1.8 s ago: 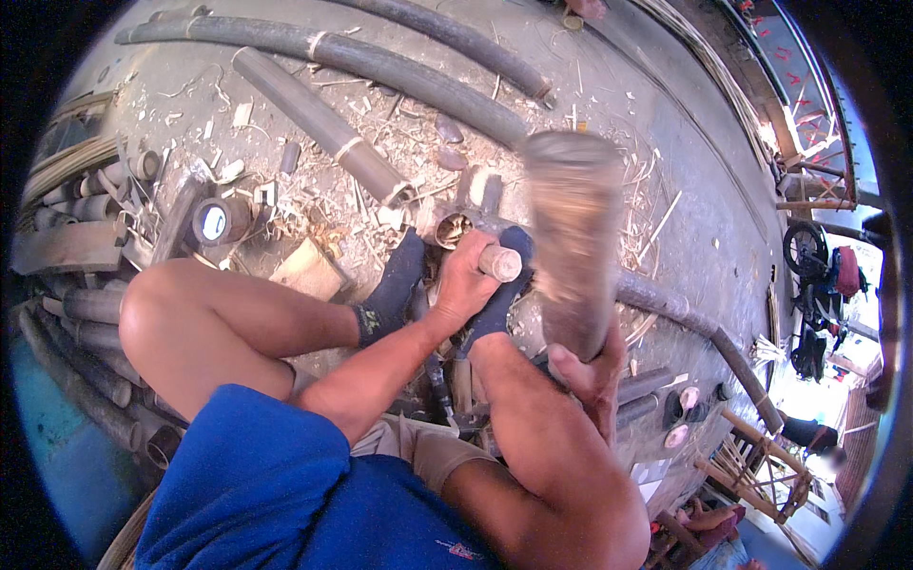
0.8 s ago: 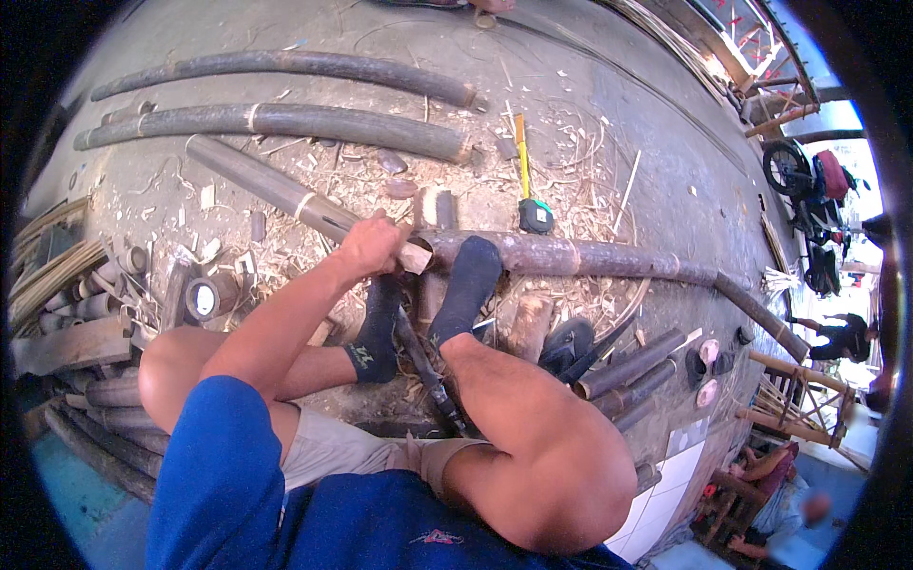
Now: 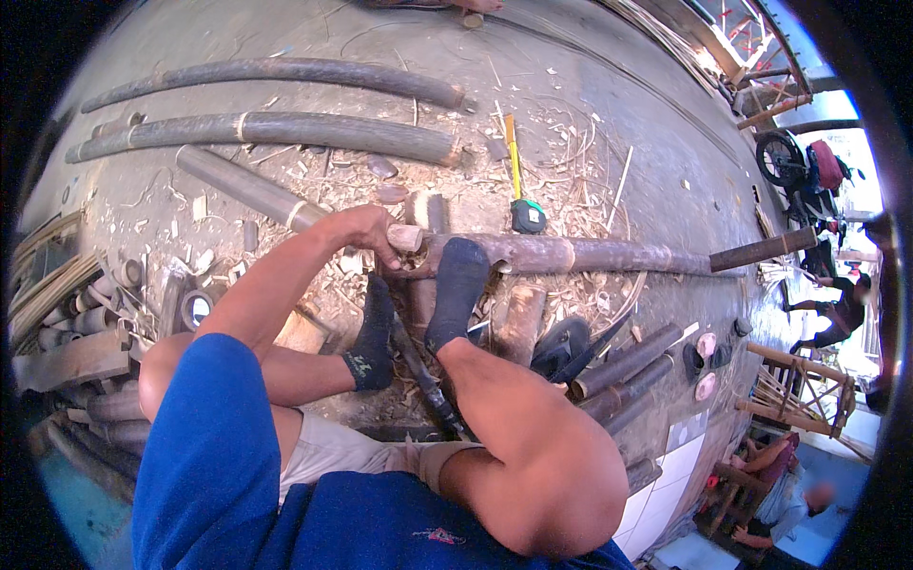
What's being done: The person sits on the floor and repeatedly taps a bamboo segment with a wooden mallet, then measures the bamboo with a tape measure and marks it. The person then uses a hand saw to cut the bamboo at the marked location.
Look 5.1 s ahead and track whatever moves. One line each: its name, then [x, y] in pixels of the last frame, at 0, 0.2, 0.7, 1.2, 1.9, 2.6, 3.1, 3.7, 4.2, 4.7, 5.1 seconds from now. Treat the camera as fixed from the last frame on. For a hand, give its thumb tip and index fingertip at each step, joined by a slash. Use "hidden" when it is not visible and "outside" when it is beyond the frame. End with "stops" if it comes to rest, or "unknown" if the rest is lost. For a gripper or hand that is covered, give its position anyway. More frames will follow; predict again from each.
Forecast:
thick wooden mallet: [519, 325] [519, 325] [519, 325] [519, 325] [790, 486] [566, 352] [486, 305] [487, 265] [480, 229] [551, 261] [587, 319]
wooden-handled chisel: [394, 237] [381, 223] [173, 218] [168, 303] hidden hidden hidden hidden hidden hidden hidden
wooden-handled chisel: hidden hidden hidden hidden [472, 243] [452, 295] [439, 279] [440, 243] [431, 216] [450, 263] [456, 291]
long dark bamboo pole with a hole: [571, 255] [568, 255] [546, 265] stops
left hand: [387, 269]/[397, 249] [392, 246]/[380, 235] [189, 221]/[182, 216] [176, 287]/[165, 280] [463, 261]/[483, 210] [458, 313]/[465, 283] [457, 296]/[464, 260] [462, 263]/[460, 239] [456, 228]/[461, 209] [459, 280]/[467, 257] [462, 303]/[468, 270]
right hand: [482, 460]/[474, 428] [480, 459]/[472, 426] [493, 444]/[485, 412] [486, 441]/[475, 409] [760, 500]/[793, 452] [502, 457]/[548, 399] [446, 394]/[481, 357] [458, 342]/[489, 307] [464, 288]/[501, 257] [507, 351]/[529, 311] [516, 410]/[550, 346]

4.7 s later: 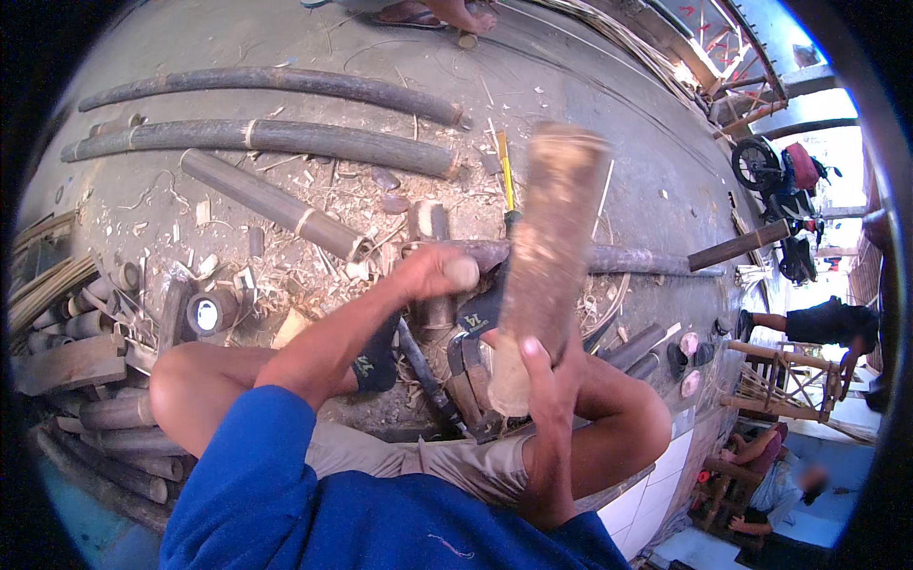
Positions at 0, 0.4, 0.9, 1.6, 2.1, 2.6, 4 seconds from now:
thick wooden mallet: [548, 264] [584, 312] [534, 319] [555, 316] [506, 301] [509, 291] [457, 241]
wooden-handled chisel: [452, 269] [461, 294] [451, 284] [450, 288] [446, 282] [443, 270] [426, 231]
left hand: [461, 284]/[468, 263] [466, 305]/[473, 274] [452, 294]/[458, 267] [456, 300]/[456, 271] [450, 294]/[454, 267] [452, 281]/[453, 255] [453, 236]/[452, 217]
right hand: [519, 341]/[533, 307] [533, 390]/[554, 336] [491, 402]/[522, 355] [494, 405]/[533, 352] [460, 375]/[504, 332] [473, 349]/[508, 314] [460, 290]/[493, 251]

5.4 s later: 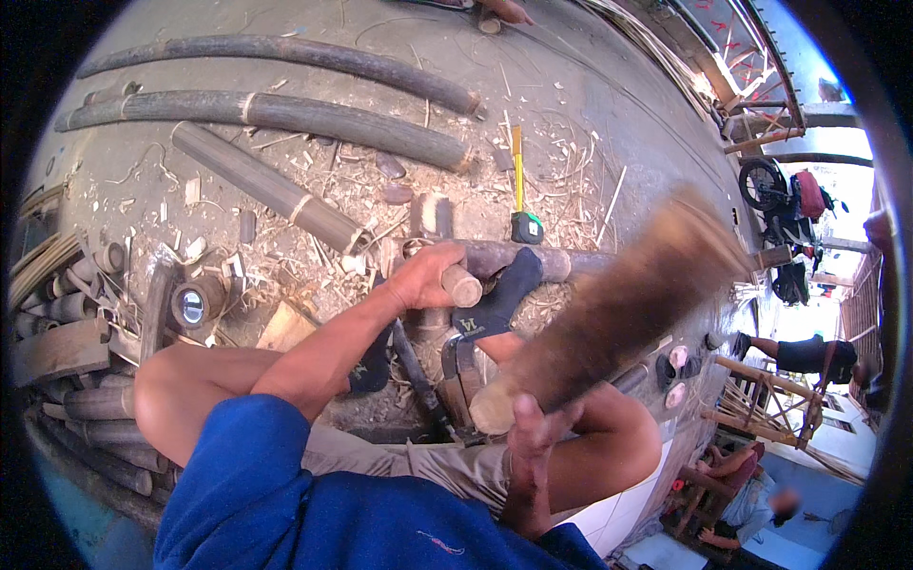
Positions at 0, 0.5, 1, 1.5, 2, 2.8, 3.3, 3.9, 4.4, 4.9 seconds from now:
thick wooden mallet: [621, 313] [509, 282] [535, 311] [532, 296] [503, 287] [540, 189] [525, 242] [541, 159] [523, 233] [581, 237]
wooden-handled chisel: [455, 281] [450, 258] [460, 288] [457, 278] [452, 281] [442, 223] [423, 233] [419, 199] [457, 273] [446, 240]
left hand: [466, 298]/[456, 270] [466, 279]/[466, 252] [468, 300]/[469, 273] [466, 286]/[463, 260] [471, 288]/[462, 262] [458, 237]/[457, 216] [451, 238]/[434, 225] [438, 214]/[437, 199] [475, 281]/[463, 263] [463, 241]/[456, 234]
right hand: [473, 389]/[498, 333] [469, 358]/[506, 313] [493, 381]/[525, 339] [471, 375]/[517, 328] [475, 343]/[511, 309] [496, 275]/[548, 231] [501, 311]/[543, 263] [490, 247]/[551, 185] [509, 296]/[546, 245] [517, 321]/[572, 269]

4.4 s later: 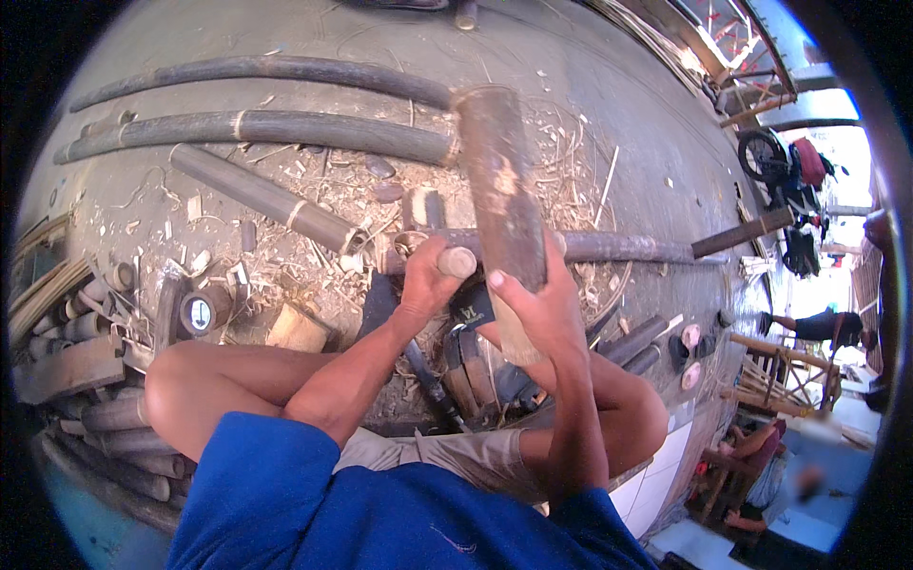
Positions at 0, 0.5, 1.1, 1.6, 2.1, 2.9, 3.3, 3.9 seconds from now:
thick wooden mallet: [504, 214] [562, 211] [714, 280] [763, 315] [759, 342] [763, 307] stops
wooden-handled chisel: [449, 262] [428, 228] [347, 163] [348, 286] stops
short bamboo segment: [267, 197] [267, 197] [267, 197] [267, 197] [250, 187] [244, 161] [308, 124] [454, 93]
left hand: [469, 269]/[456, 253] [454, 231]/[446, 225] [384, 159]/[363, 152] [401, 278]/[392, 230] [311, 198]/[267, 204] [242, 155]/[247, 145] [309, 108]/[288, 97] [471, 116]/[420, 76]
right hand: [495, 276]/[530, 224] [504, 299]/[558, 245] [673, 390]/[698, 324] [742, 409]/[708, 350] [717, 381]/[676, 335] [676, 406]/[622, 348] [738, 409]/[685, 337] [725, 392]/[685, 330]

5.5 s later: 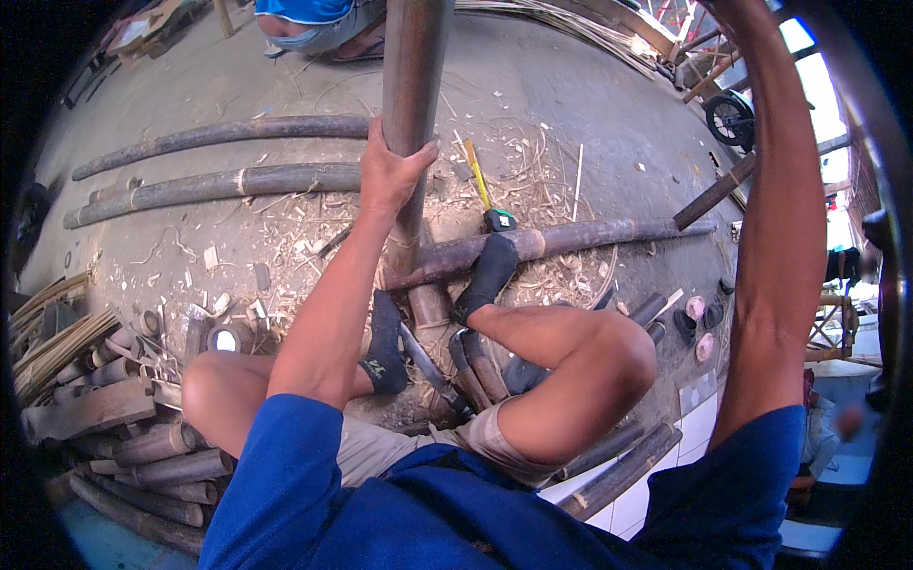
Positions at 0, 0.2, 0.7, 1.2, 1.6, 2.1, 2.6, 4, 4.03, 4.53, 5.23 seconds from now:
thick wooden mallet: hidden [583, 49] [633, 47] [618, 60] [640, 182] hidden hidden hidden hidden hidden hidden
short bamboo segment: [411, 128] [404, 127] [407, 137] [407, 132] [477, 279] [457, 397] [453, 402] [494, 444] [493, 444] [468, 301] [448, 164]
long dark bamboo pole with a hole: [539, 242] [539, 242] [539, 242] [539, 242] [605, 240] [543, 245] [544, 244] [591, 259] [591, 258] [587, 253] [562, 239]
left hand: [437, 146]/[393, 119] [436, 148]/[393, 122] [436, 160]/[395, 130] [435, 163]/[397, 134] [462, 286]/[426, 240] [445, 376]/[431, 334] [435, 389]/[421, 340] [463, 475]/[460, 413] [464, 473]/[461, 411] [468, 286]/[447, 232] [445, 219]/[414, 189]

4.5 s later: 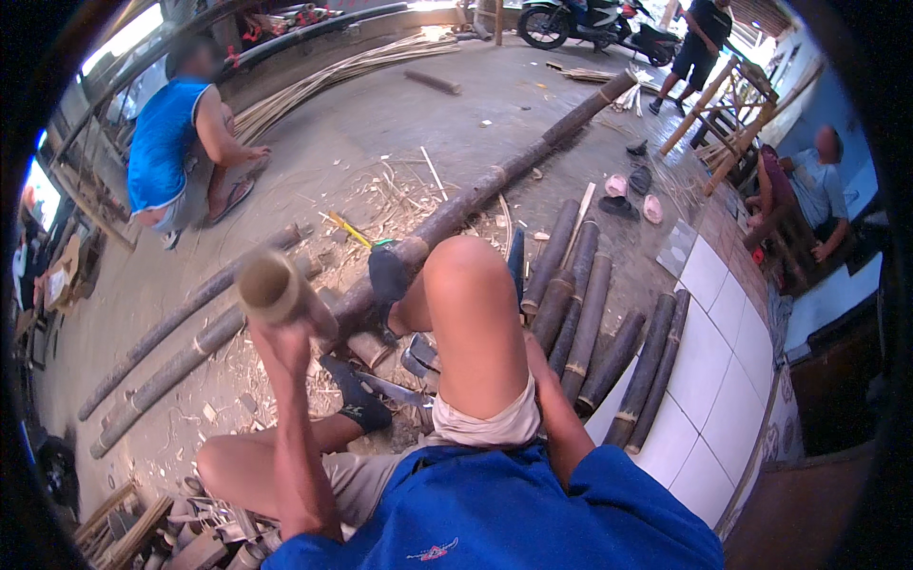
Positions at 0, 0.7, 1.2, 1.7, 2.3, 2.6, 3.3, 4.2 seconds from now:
short bamboo segment: [290, 304] [253, 255] [256, 263] [239, 259] [205, 284] [236, 263] [235, 258] [324, 255]
left hand: [312, 300]/[286, 279] [296, 274]/[277, 270] [314, 303]/[287, 278] [289, 302]/[270, 285] [258, 300]/[243, 288] [255, 305]/[241, 292] [243, 305]/[231, 293] [186, 251]/[203, 232]
right hand: [493, 340]/[499, 322] [241, 263]/[234, 202] [229, 276]/[222, 216] [210, 266]/[209, 215] [193, 296]/[193, 237] [210, 276]/[210, 222] [210, 268]/[208, 216] [381, 310]/[396, 257]

